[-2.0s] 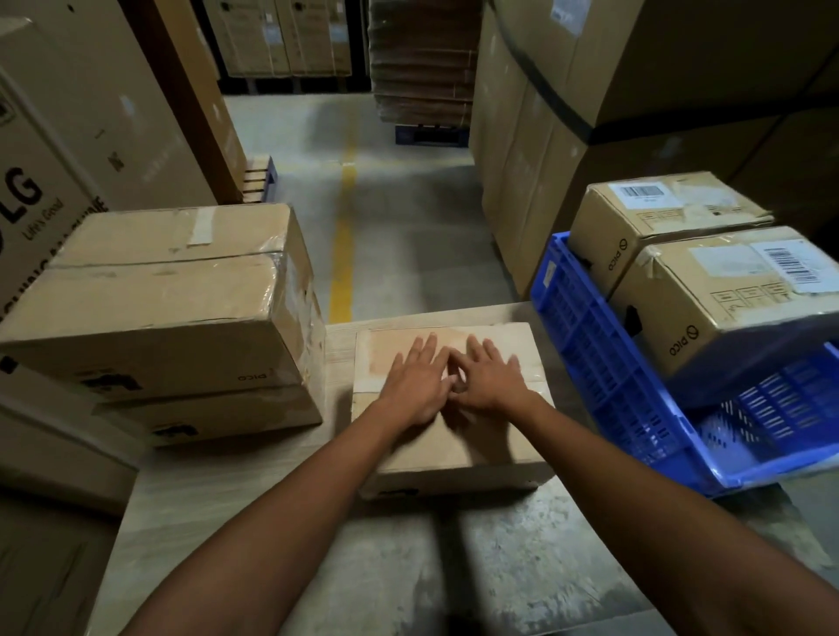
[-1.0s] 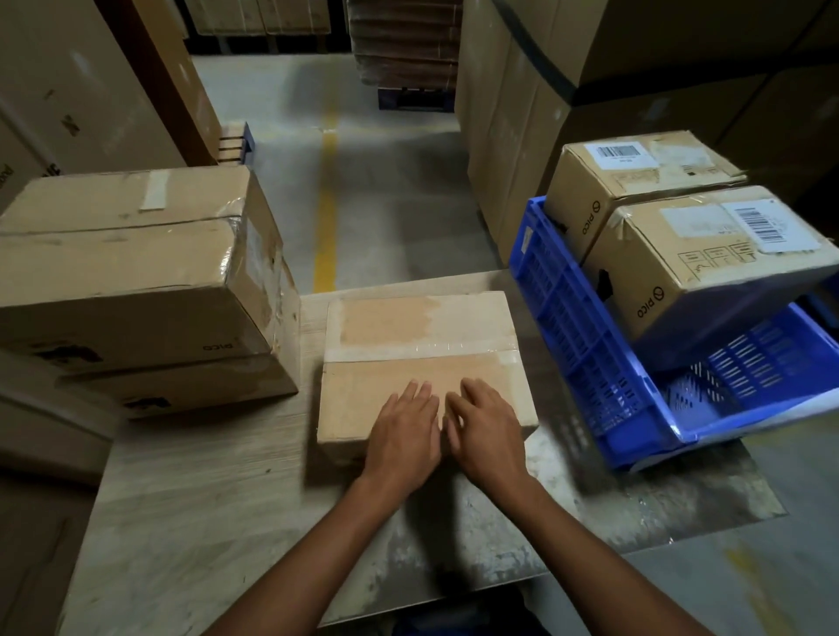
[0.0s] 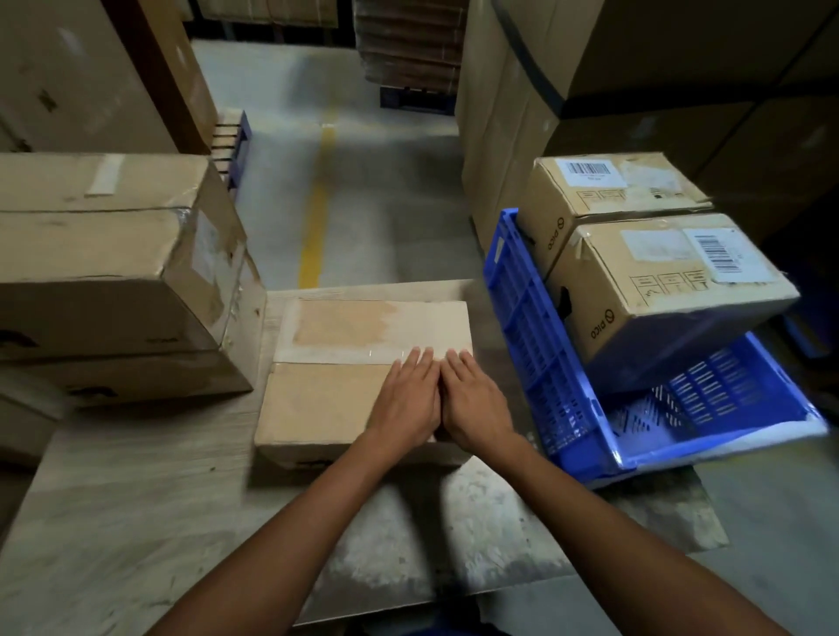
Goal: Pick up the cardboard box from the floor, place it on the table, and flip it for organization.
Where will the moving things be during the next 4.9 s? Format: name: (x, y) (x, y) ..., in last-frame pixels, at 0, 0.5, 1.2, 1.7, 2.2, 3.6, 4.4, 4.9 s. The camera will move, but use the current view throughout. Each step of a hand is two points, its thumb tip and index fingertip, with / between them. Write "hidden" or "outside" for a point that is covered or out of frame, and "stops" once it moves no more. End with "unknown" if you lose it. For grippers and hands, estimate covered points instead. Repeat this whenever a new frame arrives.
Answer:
brown PICO cardboard box: (368, 380) (368, 380) (378, 378) (351, 335) (350, 348) stops
left hand: (438, 380)/(438, 350) (424, 348)/(423, 317) (310, 315)/(295, 297) (252, 319)/(250, 321) (291, 356)/(298, 341) (354, 311)/(359, 287) (400, 359)/(404, 355) (389, 325)/(394, 299)
right hand: (427, 419)/(442, 358) (430, 353)/(436, 328) (431, 335)/(470, 297) (445, 302)/(471, 314) (321, 360)/(329, 335) (358, 320)/(376, 293) (411, 353)/(419, 355) (398, 327)/(412, 297)

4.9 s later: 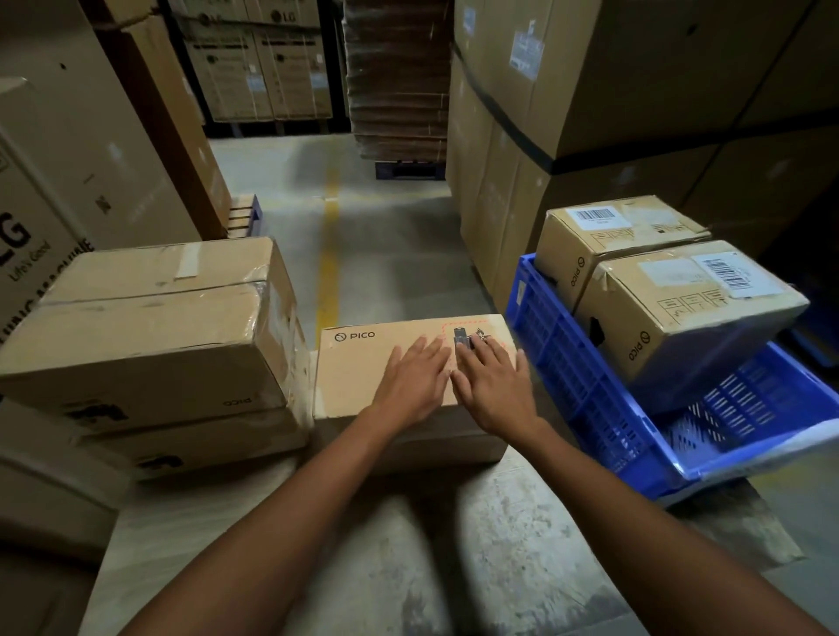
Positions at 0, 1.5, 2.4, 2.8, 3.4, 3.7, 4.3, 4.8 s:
brown PICO cardboard box: (417, 389) (424, 398) (420, 400) (420, 400) (419, 395) (414, 426) (414, 451) (407, 402)
left hand: (446, 367)/(445, 343) (384, 381)/(386, 363) (409, 373)/(402, 343) (401, 336)/(399, 311) (330, 330)/(386, 350) (307, 375)/(341, 385) (335, 377)/(369, 402) (315, 326)/(367, 333)
right hand: (454, 368)/(461, 340) (464, 382)/(453, 366) (414, 381)/(425, 367) (405, 344)/(415, 334) (479, 321)/(450, 342) (495, 372)/(464, 405) (478, 381)/(449, 404) (485, 339)/(451, 357)

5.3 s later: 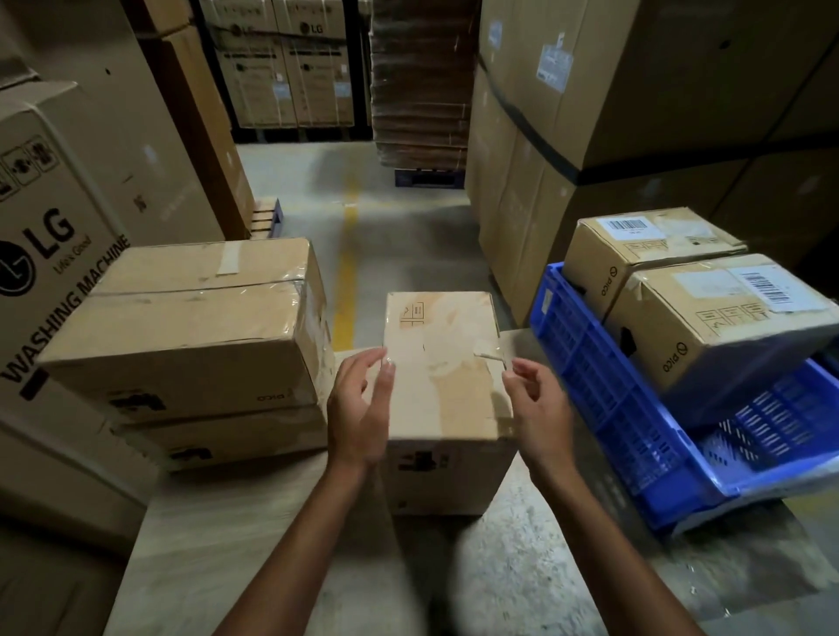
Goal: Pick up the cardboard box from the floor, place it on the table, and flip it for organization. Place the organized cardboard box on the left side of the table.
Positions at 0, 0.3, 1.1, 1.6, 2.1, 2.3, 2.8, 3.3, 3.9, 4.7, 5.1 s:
brown PICO cardboard box: (446, 397) (441, 396) (441, 396) (455, 393) (525, 403) (538, 430) (387, 517) (226, 540) (202, 523) (199, 533) (199, 533)
left hand: (389, 362)/(393, 354) (428, 413)/(429, 396) (434, 353)/(437, 346) (429, 335)/(418, 305) (467, 391)/(447, 384) (463, 427)/(441, 407) (328, 529)/(300, 496) (157, 552)/(142, 518) (143, 535)/(152, 493) outside/(526, 556) outside
right hand: (505, 372)/(503, 364) (449, 414)/(449, 403) (439, 347)/(450, 335) (454, 355)/(461, 328) (561, 378)/(590, 343) (599, 408)/(597, 379) (477, 504)/(456, 471) (315, 522)/(308, 497) (228, 538)/(255, 483) outside/(634, 614) outside

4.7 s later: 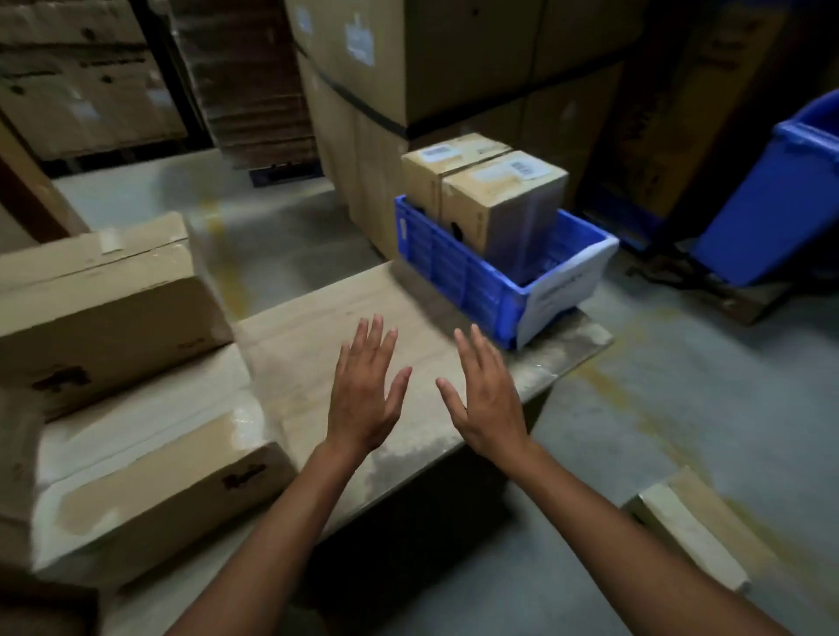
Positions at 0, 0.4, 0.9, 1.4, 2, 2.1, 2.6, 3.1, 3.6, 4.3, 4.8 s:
brown PICO cardboard box: (701, 531) (701, 531) (701, 531) (701, 531) (707, 524) (706, 524) (725, 493) (809, 458) (786, 414) (529, 456) (449, 429)
left hand: (406, 367)/(393, 330) (685, 362)/(678, 320) (818, 336)/(829, 355) (747, 397)/(742, 419) (677, 473)/(667, 480) (680, 474)/(669, 487) (700, 432)/(704, 447) (770, 390)/(738, 380) (728, 342)/(725, 352) (442, 416)/(412, 403) (343, 417)/(338, 427)
right hand: (440, 380)/(458, 336) (736, 384)/(765, 350) outside outside (770, 575)/(747, 576) (762, 575)/(741, 570) (786, 544)/(776, 541) outside outside (609, 397)/(606, 371) (511, 355)/(519, 334)

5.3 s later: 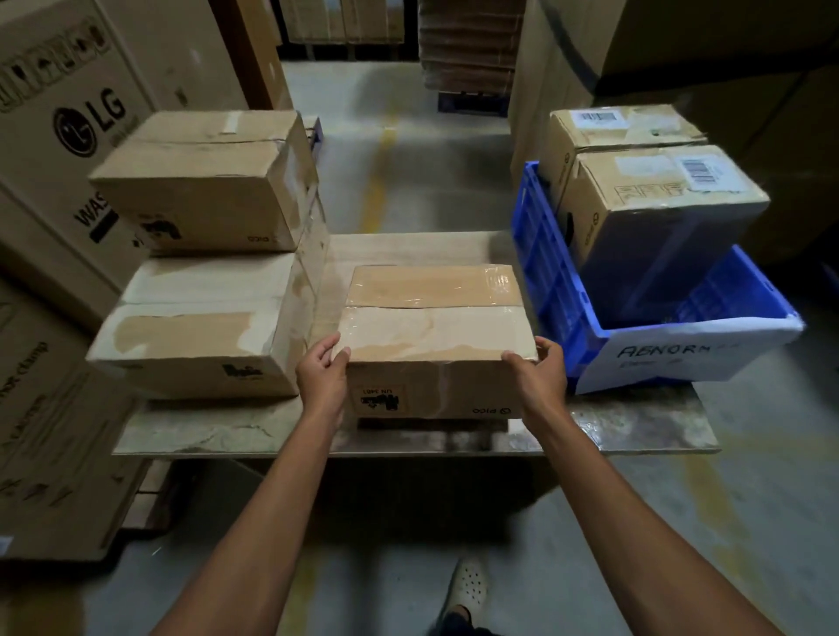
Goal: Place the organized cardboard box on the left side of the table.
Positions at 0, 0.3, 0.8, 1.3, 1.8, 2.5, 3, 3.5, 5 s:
brown PICO cardboard box: (435, 341) (431, 322) (419, 302) stops
left hand: (346, 351)/(337, 334) (349, 349)/(339, 330) (359, 344)/(365, 329) (366, 341)/(369, 327) (370, 311)/(374, 294) (383, 281)/(383, 260) (416, 276)/(414, 254) (416, 303)/(419, 286) (463, 309)/(468, 285)
right hand: (503, 352)/(532, 339) (496, 351)/(520, 331) (456, 342)/(460, 325) (382, 344)/(380, 336) (376, 317)/(385, 304) (382, 289)/(393, 270) (412, 282)/(424, 258) (423, 311)/(427, 304) (465, 313)/(465, 289)

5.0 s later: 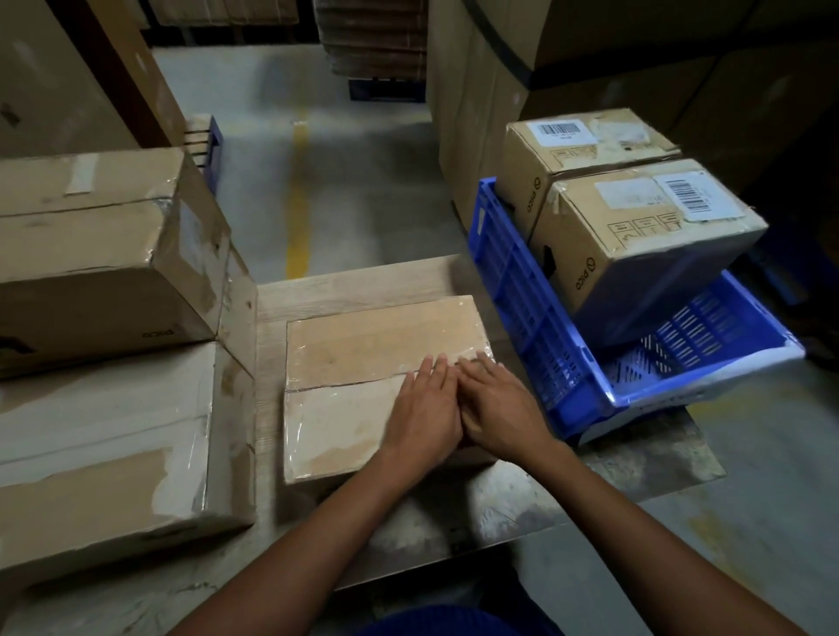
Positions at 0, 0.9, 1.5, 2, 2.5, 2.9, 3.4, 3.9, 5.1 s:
brown PICO cardboard box: (391, 391) (391, 391) (388, 385) (378, 357) stops
left hand: (452, 393)/(451, 357) (428, 337)/(426, 318) (298, 315)/(276, 304) (281, 356)/(269, 347) (313, 395)/(317, 379) (314, 368)/(316, 370) (321, 331)/(317, 316) (375, 314)/(368, 294) (446, 361)/(449, 336)
right hand: (457, 400)/(449, 364) (437, 354)/(445, 319) (459, 311)/(483, 287) (474, 317)/(500, 319) (334, 386)/(335, 356) (322, 362)/(329, 363) (330, 341)/(336, 307) (378, 319)/(382, 294) (449, 355)/(451, 351)

